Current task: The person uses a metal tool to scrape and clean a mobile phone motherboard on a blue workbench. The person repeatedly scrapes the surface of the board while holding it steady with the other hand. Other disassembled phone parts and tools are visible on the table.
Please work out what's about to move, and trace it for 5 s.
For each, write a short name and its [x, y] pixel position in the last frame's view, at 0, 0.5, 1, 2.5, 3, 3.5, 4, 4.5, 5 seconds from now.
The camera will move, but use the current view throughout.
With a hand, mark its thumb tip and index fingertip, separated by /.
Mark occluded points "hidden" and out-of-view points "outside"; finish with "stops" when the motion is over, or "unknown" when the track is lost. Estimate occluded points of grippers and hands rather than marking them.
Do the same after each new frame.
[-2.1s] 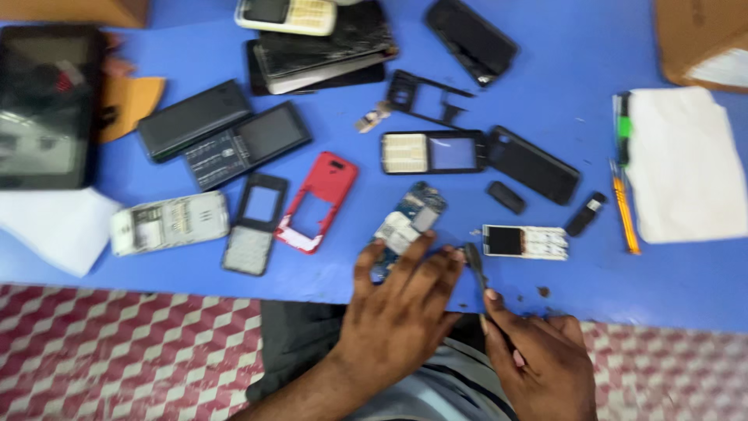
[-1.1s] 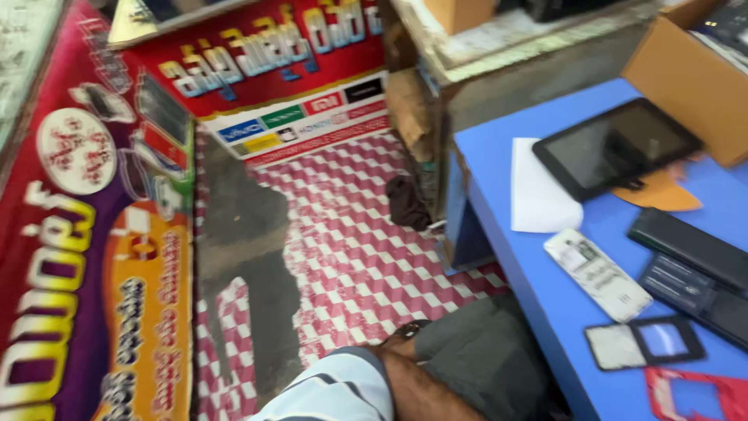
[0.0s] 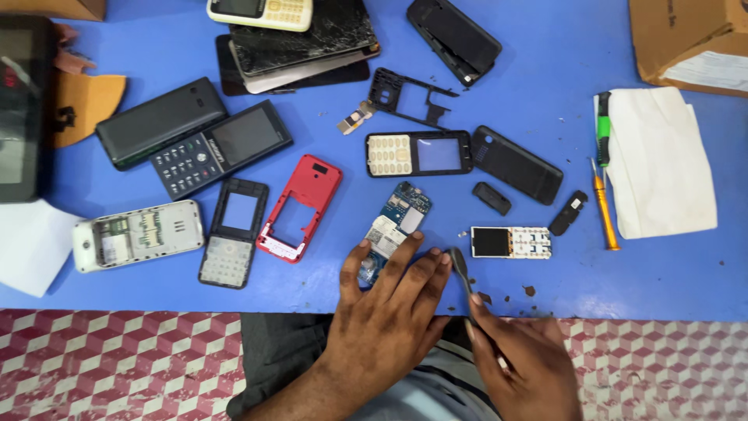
dark grey cleaning brush: [473, 301] [522, 329] [475, 297] [532, 355] [554, 358] [533, 333] [487, 323] [485, 313] [485, 314]
blue phone motherboard: [392, 232] [393, 233] [396, 232] [408, 234] [412, 237] [411, 236] [401, 232] stops
small round phone speaker: [444, 253] [452, 259] hidden [468, 267] [464, 270] [460, 273] [456, 276] [452, 268] [449, 274]
left hand: [447, 321]/[442, 261] [454, 325]/[445, 264] [458, 324]/[447, 265] [475, 328]/[457, 265] [460, 332]/[469, 300] [467, 298]/[458, 285] [454, 315]/[449, 282] [453, 314]/[447, 289] [448, 301]/[445, 284]
right hand: [476, 336]/[479, 303] [517, 361]/[519, 325] [478, 335]/[482, 303] [531, 385]/[544, 354] [542, 370]/[571, 347] [525, 352]/[546, 318] [491, 352]/[491, 314] [495, 345]/[489, 307] [497, 339]/[494, 309]

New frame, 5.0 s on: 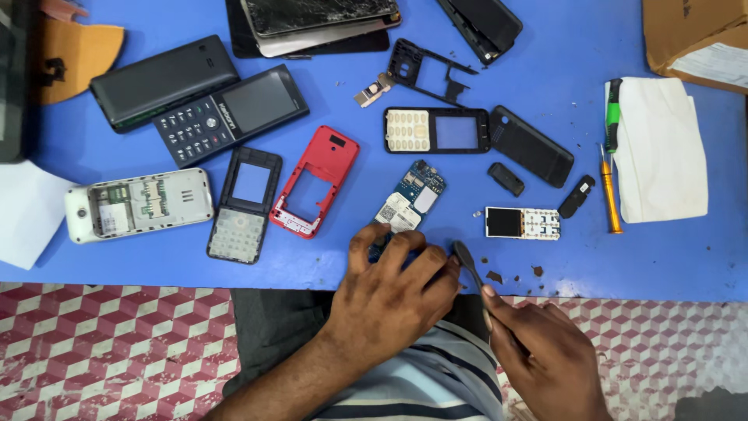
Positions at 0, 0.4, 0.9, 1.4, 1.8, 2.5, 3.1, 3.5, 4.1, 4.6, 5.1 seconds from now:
dark grey cleaning brush: [484, 296] [509, 297] [524, 308] [486, 298] [484, 303] [484, 302] [502, 313] [494, 304] [514, 325] [512, 311] [421, 289]
blue phone motherboard: [403, 209] [405, 210] [409, 209] [403, 211] [402, 208] [393, 206] [398, 207] [400, 207] [401, 210] [412, 221] [402, 230]
left hand: [452, 284]/[451, 266] [451, 283]/[454, 267] [445, 281]/[452, 258] [453, 274]/[455, 235] [444, 271]/[455, 224] [441, 266]/[454, 222] [452, 275]/[454, 219] [454, 277]/[457, 221] [457, 278]/[457, 224] [424, 290]/[407, 232] [382, 277]/[367, 220]
right hand: [494, 321]/[494, 291] [506, 328]/[505, 292] [531, 339]/[533, 307] [491, 325]/[492, 295] [499, 337]/[494, 304] [492, 329]/[493, 300] [504, 336]/[504, 305] [501, 332]/[505, 302] [516, 346]/[516, 315] [507, 338]/[518, 307] [435, 314]/[432, 281]

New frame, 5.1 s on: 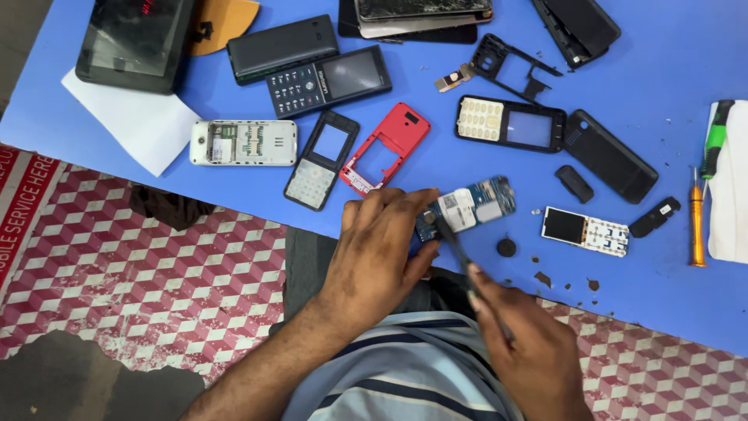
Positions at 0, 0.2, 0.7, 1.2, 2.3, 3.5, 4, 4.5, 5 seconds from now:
dark grey cleaning brush: [471, 272] [481, 250] [464, 256] [467, 248] [581, 264] [601, 231] [506, 309] [488, 271] [483, 293]
blue phone motherboard: [463, 208] [457, 212] [447, 201] [439, 199] [449, 213] [468, 240] stops
phone display with white keypad board: [584, 232] [584, 232] [584, 232] [584, 232] [584, 232] [590, 203] stops
left hand: [435, 251]/[431, 192] [430, 252]/[422, 184] [424, 244]/[411, 167] [419, 241]/[407, 167] [400, 231]/[419, 174] [426, 249]/[457, 211] [437, 258]/[460, 201] stops
right hand: [480, 300]/[483, 266] [477, 289]/[477, 253] [474, 293]/[470, 254] [480, 281]/[473, 246] [574, 301]/[585, 274] [590, 252]/[611, 246] [503, 338]/[511, 287] [485, 312]/[481, 264] [490, 339]/[490, 283]

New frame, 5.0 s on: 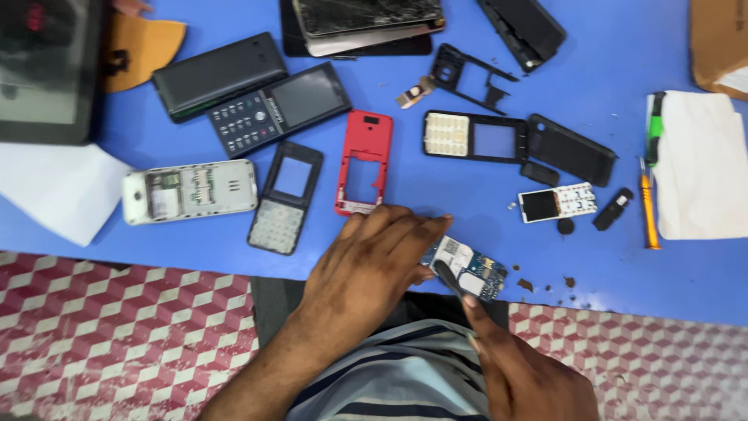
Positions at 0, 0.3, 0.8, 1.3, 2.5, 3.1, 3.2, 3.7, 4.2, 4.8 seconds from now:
dark grey cleaning brush: [469, 304] [504, 293] [486, 317] [495, 290] [480, 276] [484, 300] [485, 272] [507, 281] [526, 325] [506, 291]
left hand: [428, 281]/[445, 219] [426, 279]/[453, 242] [425, 282]/[446, 244] [432, 286]/[440, 243] [434, 286]/[446, 235] [435, 287]/[445, 234] [434, 286]/[444, 235] [435, 281]/[443, 233] [434, 282]/[445, 234] [434, 283]/[448, 236]
right hand: [481, 348]/[475, 294] [502, 340]/[507, 291] [490, 352]/[488, 302] [495, 338]/[500, 291] [484, 325]/[486, 269] [483, 336]/[482, 277] [485, 324]/[487, 267] [511, 326]/[510, 272] [531, 358]/[526, 308] [513, 331]/[515, 292]

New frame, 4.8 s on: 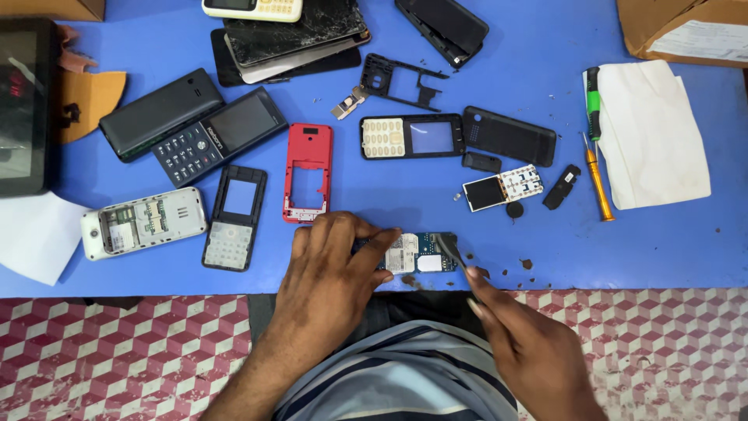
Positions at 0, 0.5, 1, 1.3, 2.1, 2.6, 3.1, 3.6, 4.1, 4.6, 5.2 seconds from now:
dark grey cleaning brush: [473, 280] [480, 286] [489, 296] [472, 277] [478, 283] [486, 291] [487, 292] [498, 298] [508, 290] [490, 271] [509, 253]
right hand: [485, 319]/[481, 279] [492, 329]/[487, 289] [495, 325]/[489, 287] [485, 313]/[478, 277] [489, 326]/[485, 283] [507, 331]/[496, 293] [497, 325]/[487, 278] [506, 326]/[497, 290] [519, 324]/[511, 288] [531, 290]/[508, 261] [532, 255]/[525, 244]

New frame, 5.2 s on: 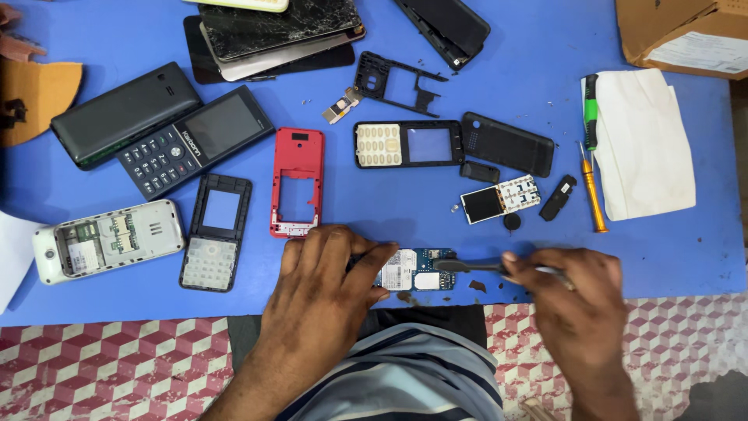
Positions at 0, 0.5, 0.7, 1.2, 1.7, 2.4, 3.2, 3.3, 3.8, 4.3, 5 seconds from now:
dark grey cleaning brush: [505, 268] [529, 269] [507, 268] [520, 273] [521, 268] [489, 269] [487, 304] [503, 296] [490, 305] [480, 299] [446, 313]
left hand: [384, 296]/[390, 248] [385, 298]/[389, 249] [385, 299]/[389, 249] [385, 301]/[390, 250] [386, 301]/[390, 252] [386, 303]/[391, 252] [389, 299]/[396, 248] [390, 298]/[396, 247] [395, 300]/[398, 248] [402, 306]/[395, 253] [392, 320]/[389, 250]
right hand: [528, 270]/[522, 259] [542, 275]/[532, 260] [537, 280]/[527, 267] [534, 277]/[528, 266] [544, 275]/[533, 263] [518, 273]/[511, 270] [500, 312]/[501, 296] [498, 312]/[501, 299] [489, 327]/[490, 309] [478, 321]/[479, 308] [461, 326]/[453, 300]

